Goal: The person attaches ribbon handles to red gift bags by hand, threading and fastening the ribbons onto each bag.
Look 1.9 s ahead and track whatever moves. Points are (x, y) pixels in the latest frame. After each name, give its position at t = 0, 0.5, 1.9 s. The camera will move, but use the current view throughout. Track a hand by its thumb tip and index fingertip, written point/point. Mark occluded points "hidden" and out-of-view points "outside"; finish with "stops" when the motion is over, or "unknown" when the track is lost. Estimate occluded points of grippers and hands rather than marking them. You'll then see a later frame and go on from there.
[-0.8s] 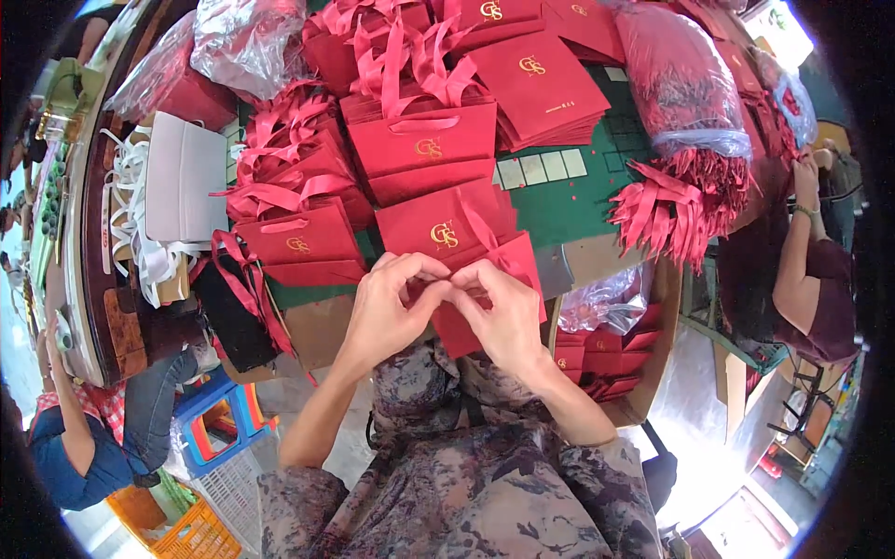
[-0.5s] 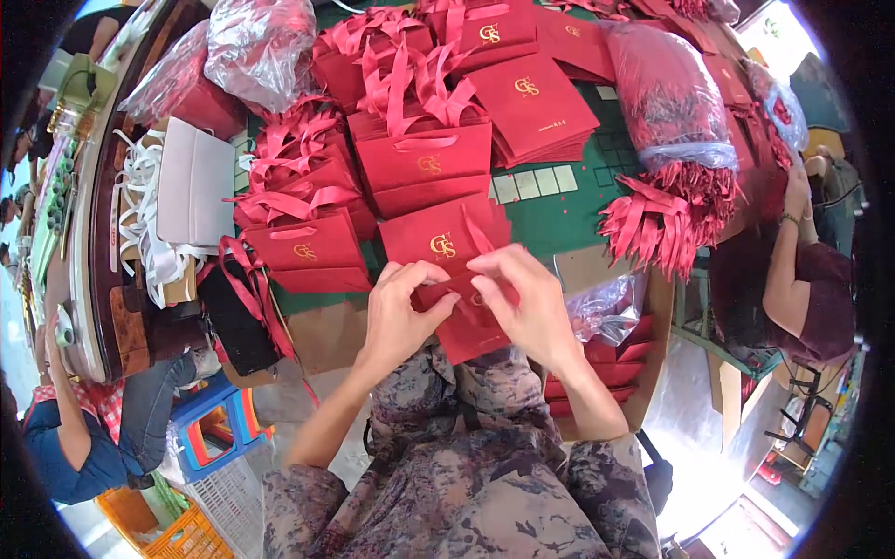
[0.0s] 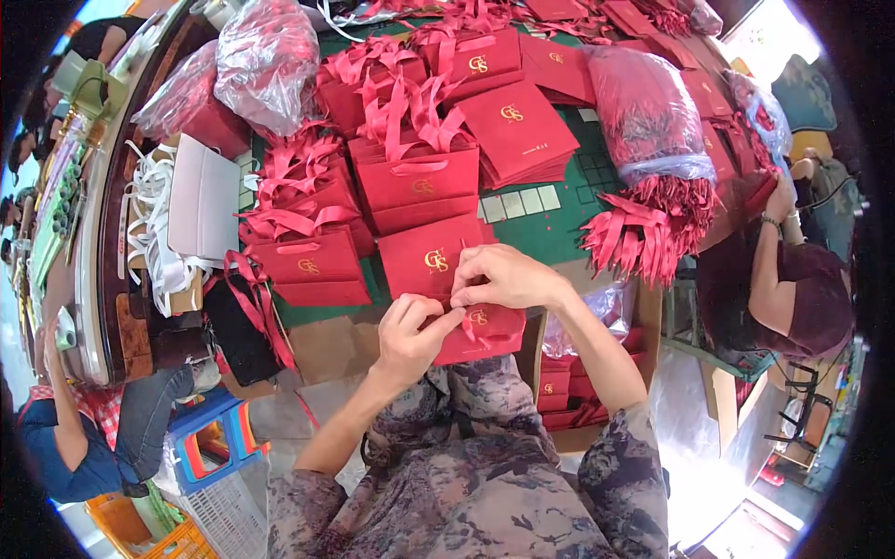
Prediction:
left hand: (449, 320)/(456, 313) (456, 299)/(452, 292) (469, 320)/(458, 274)
right hand: (457, 302)/(462, 297) (476, 239)/(479, 245) (508, 194)/(515, 197)

